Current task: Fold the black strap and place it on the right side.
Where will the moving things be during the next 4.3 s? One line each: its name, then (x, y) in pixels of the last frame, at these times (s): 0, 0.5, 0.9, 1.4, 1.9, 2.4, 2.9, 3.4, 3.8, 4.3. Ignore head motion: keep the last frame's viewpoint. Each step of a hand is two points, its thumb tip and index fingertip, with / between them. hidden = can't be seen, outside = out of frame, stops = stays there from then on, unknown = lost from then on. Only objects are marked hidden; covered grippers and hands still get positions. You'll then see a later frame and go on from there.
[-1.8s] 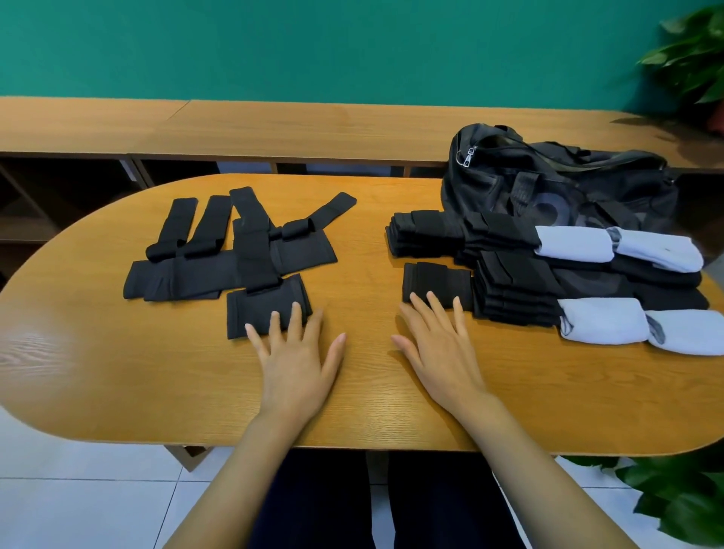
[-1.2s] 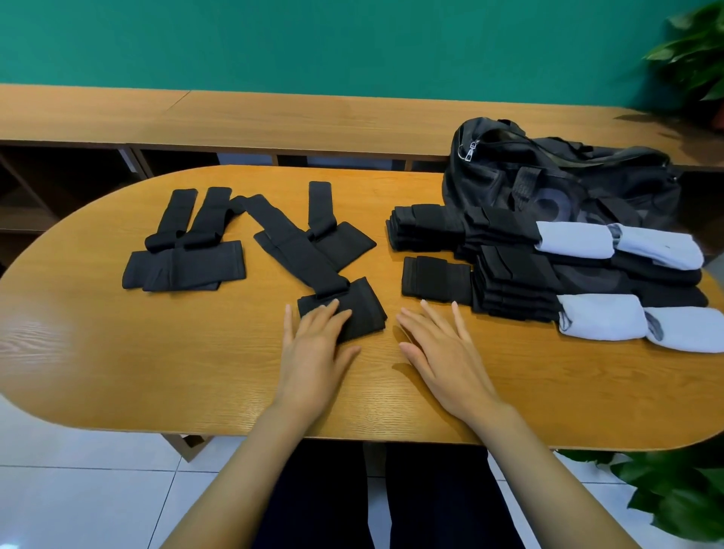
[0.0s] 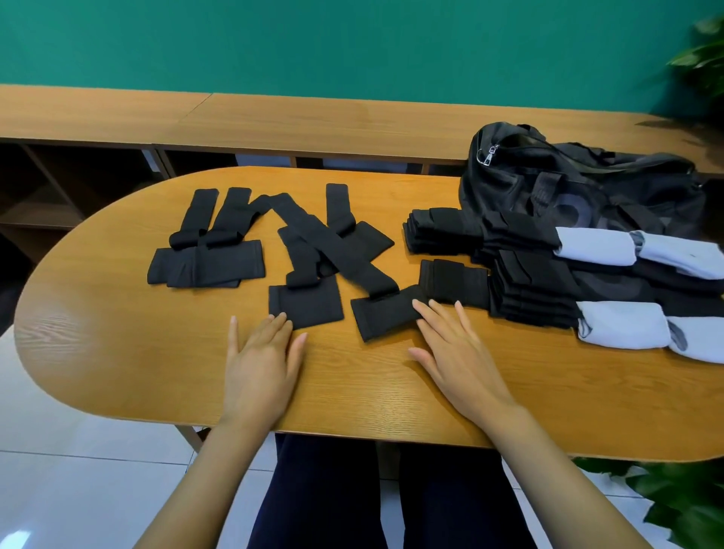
black wrist strap: (373, 294) (376, 311) (386, 326) (389, 329) (387, 334) (390, 340) (370, 333) (357, 332) (379, 339) (389, 344)
black wrist strap: (304, 291) (288, 290) (276, 289) stops
left hand: (305, 334)/(288, 327) (346, 320)/(327, 294) (357, 327)/(342, 286) (386, 371)/(389, 345) (388, 375)/(385, 355) (388, 392)/(383, 360) (346, 341)/(336, 310) (343, 304)/(333, 277) (348, 272)/(337, 249) (388, 351)/(385, 304)
right hand: (409, 345)/(417, 322) (392, 344)/(392, 311) (412, 354)/(406, 333) (416, 364)/(414, 329) (408, 382)/(409, 339) (432, 361)/(423, 348) (395, 311)/(389, 300) (361, 334)/(358, 302) (384, 347)/(382, 314) (410, 366)/(399, 329)

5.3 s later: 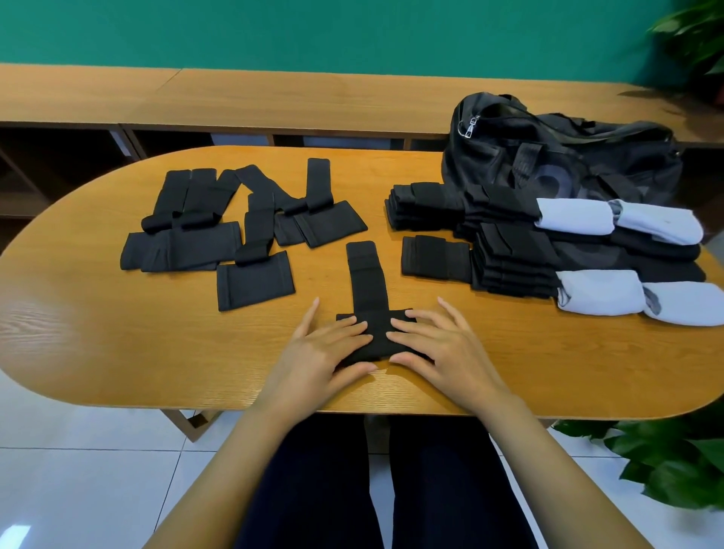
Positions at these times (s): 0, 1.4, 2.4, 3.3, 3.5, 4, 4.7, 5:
black wrist strap: (373, 320) (373, 321) (374, 335) (378, 319) (378, 309) (367, 300) (372, 243) (432, 248)
left hand: (374, 362)/(371, 334) (346, 297)/(338, 276) (373, 372)/(371, 318) (368, 317)/(361, 312) (363, 291)/(356, 295) (359, 319)/(347, 279) (314, 286)/(315, 272) (316, 287)/(318, 276)
right hand: (393, 351)/(387, 329) (380, 298)/(382, 284) (381, 361)/(375, 318) (393, 316)/(388, 309) (386, 294)/(389, 286) (382, 321)/(378, 301) (371, 297)/(385, 269) (417, 295)/(440, 275)

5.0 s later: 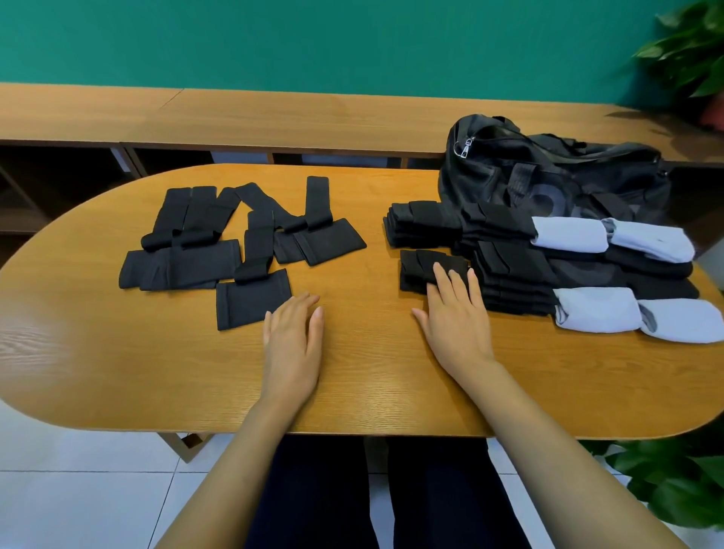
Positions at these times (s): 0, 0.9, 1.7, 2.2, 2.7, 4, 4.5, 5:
black wrist strap: (327, 232) (327, 232) (332, 236) (359, 295) (367, 310) (376, 335) (372, 331) (372, 329)
left hand: (316, 306)/(318, 294) (318, 311)/(320, 300) (309, 274)/(294, 253) (314, 270)/(292, 249) (359, 351)/(345, 301) (356, 335)/(343, 349) (346, 325)/(327, 298) (373, 373)/(369, 329)
right hand: (417, 313)/(439, 292) (379, 308)/(390, 290) (329, 281)/(340, 254) (367, 351)/(364, 327) (392, 346)/(386, 316) (398, 322)/(394, 309) (397, 315)/(398, 299) (388, 354)/(376, 327)

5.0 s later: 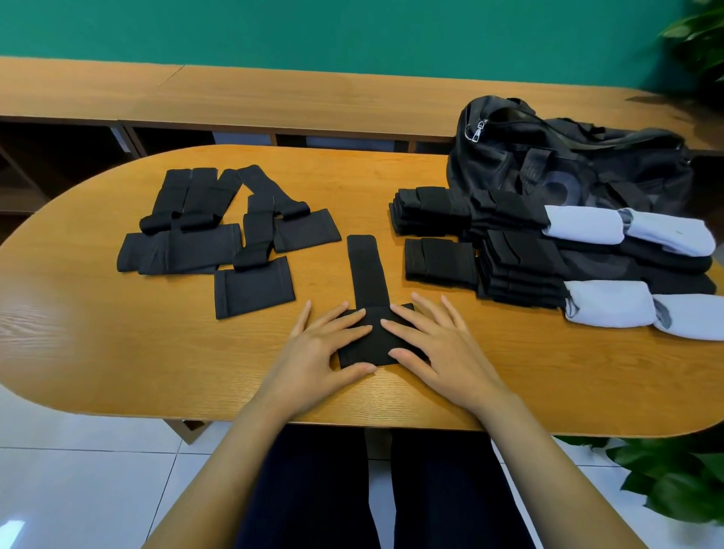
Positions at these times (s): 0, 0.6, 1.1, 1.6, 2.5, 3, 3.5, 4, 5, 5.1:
black wrist strap: (376, 319) (374, 317) (372, 317) (373, 325) (372, 319) (369, 326) (367, 331) (373, 331) (370, 317) (369, 316)
left hand: (376, 364)/(373, 319) (367, 349)/(369, 325) (371, 355)/(368, 324) (366, 348)/(367, 334) (350, 286)/(348, 288) (356, 307)/(369, 287) (368, 362)/(366, 311) (367, 349)/(370, 322) (365, 343)/(353, 296) (361, 342)/(354, 301)
right hand: (391, 345)/(380, 317) (386, 361)/(383, 321) (393, 348)/(384, 322) (401, 339)/(394, 331) (377, 287)/(381, 284) (381, 325)/(379, 297) (387, 357)/(375, 319) (388, 359)/(382, 330) (389, 326)/(385, 303) (390, 329)/(387, 303)

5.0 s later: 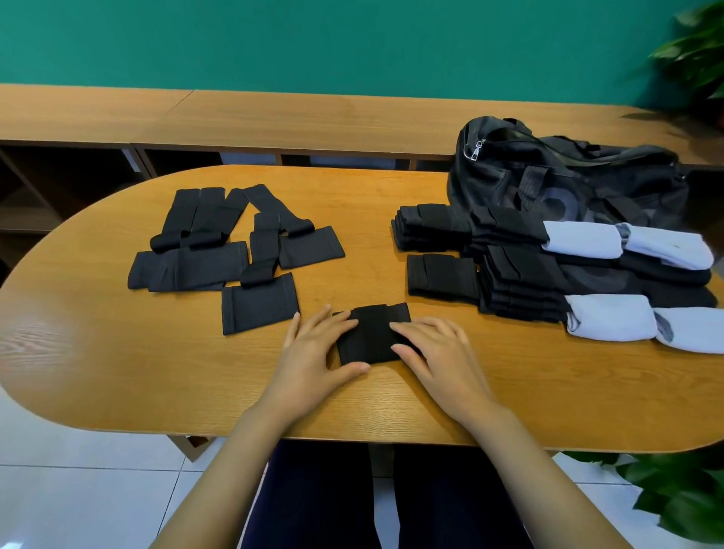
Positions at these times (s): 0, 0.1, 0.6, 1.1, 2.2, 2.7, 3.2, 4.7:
black wrist strap: (373, 333) (373, 332) (369, 309) (442, 263) stops
black wrist strap: (260, 289) (260, 289) (260, 289) (260, 289) (310, 299) (363, 331) (353, 344) (345, 329)
left hand: (369, 359)/(357, 312) (365, 358)/(358, 316) (345, 323)/(328, 289) (332, 317)/(316, 288) (353, 335)/(341, 313) (395, 363)/(393, 340) (349, 349)/(346, 334) (318, 290)/(324, 270)
right hand: (392, 342)/(388, 319) (393, 344)/(390, 319) (362, 360)/(373, 331) (428, 298)/(444, 283) (379, 339)/(377, 302) (415, 357)/(403, 343) (396, 355)/(383, 342) (370, 283)/(355, 253)

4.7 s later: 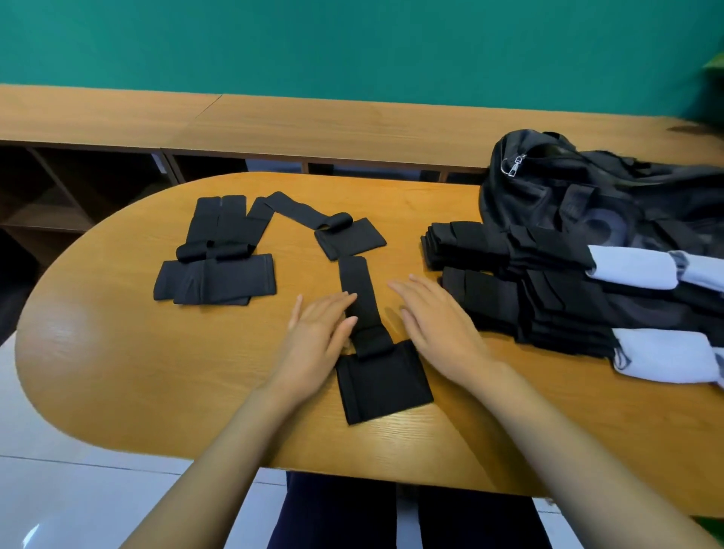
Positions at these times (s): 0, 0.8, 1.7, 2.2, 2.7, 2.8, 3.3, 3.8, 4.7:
black wrist strap: (378, 360) (405, 398) (402, 399) (378, 381) (394, 376) (405, 376) (416, 386) stops
left hand: (351, 315)/(354, 291) (396, 448)/(387, 388) (373, 405)/(369, 412) (341, 378)/(321, 346) (383, 370)/(380, 334) (395, 371)/(391, 333) (403, 432)/(399, 365) (403, 434)/(396, 377) (396, 411)/(398, 401)
right hand: (404, 309)/(389, 276) (430, 442)/(419, 390) (434, 410)/(431, 380) (411, 378)/(418, 344) (405, 377)/(396, 341) (416, 380)/(406, 343) (432, 412)/(421, 362) (428, 427)/(424, 371) (439, 407)/(433, 383)

